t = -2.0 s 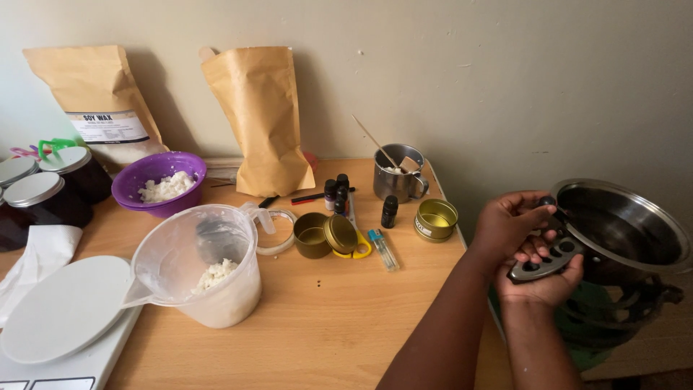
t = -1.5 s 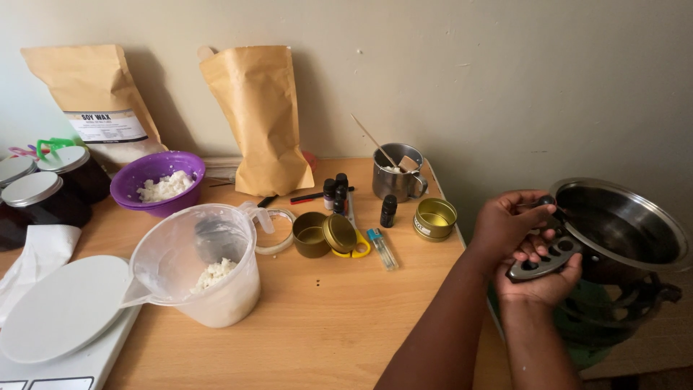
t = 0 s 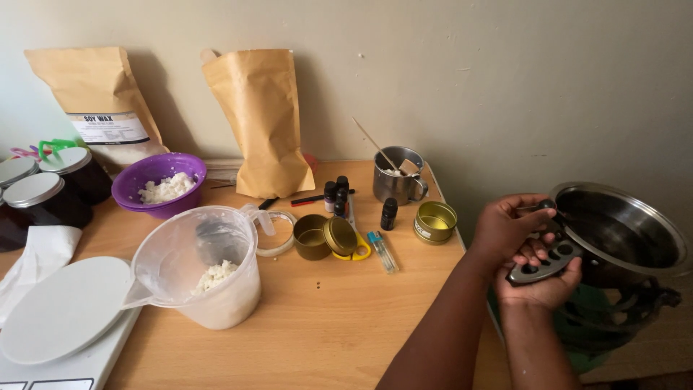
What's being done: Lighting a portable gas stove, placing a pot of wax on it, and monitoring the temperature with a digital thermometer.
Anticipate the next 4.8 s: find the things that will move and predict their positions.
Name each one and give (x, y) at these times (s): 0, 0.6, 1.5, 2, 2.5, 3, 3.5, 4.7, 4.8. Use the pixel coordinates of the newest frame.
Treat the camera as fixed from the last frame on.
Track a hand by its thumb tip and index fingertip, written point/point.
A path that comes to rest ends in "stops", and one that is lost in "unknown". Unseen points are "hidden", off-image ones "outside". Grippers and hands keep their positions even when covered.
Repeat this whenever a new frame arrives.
digital probe thermometer: (548, 206) (541, 206) (523, 175) (524, 182) (507, 189) (500, 192) (500, 195) (529, 187) (533, 189)
left hand: (554, 213)/(551, 203) (532, 210)/(522, 205) (525, 198)/(504, 195) (537, 207)/(512, 179) (537, 206)/(515, 188) (535, 206)/(508, 191) (537, 205)/(508, 192) (548, 215)/(545, 203) (552, 217)/(551, 205)

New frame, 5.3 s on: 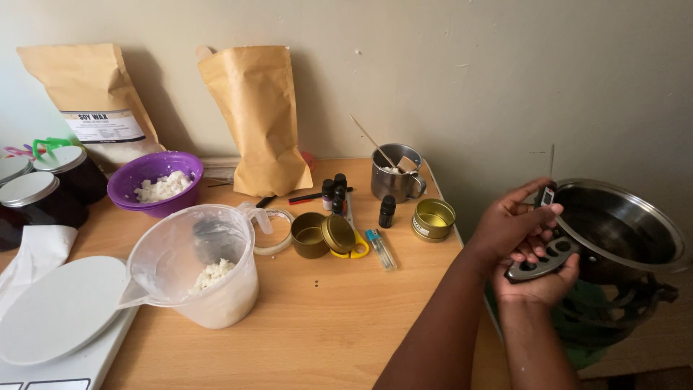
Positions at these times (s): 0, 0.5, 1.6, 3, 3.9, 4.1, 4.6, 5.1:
digital probe thermometer: (546, 196) (563, 204) (553, 211) (545, 202) (546, 205) (547, 205) stops
left hand: (558, 208)/(551, 180) (551, 197)/(563, 210) (550, 196)/(557, 205) (538, 198)/(536, 188) (529, 195)/(535, 186) (532, 194)/(536, 186) (535, 196)/(537, 187) (538, 200)/(539, 189)

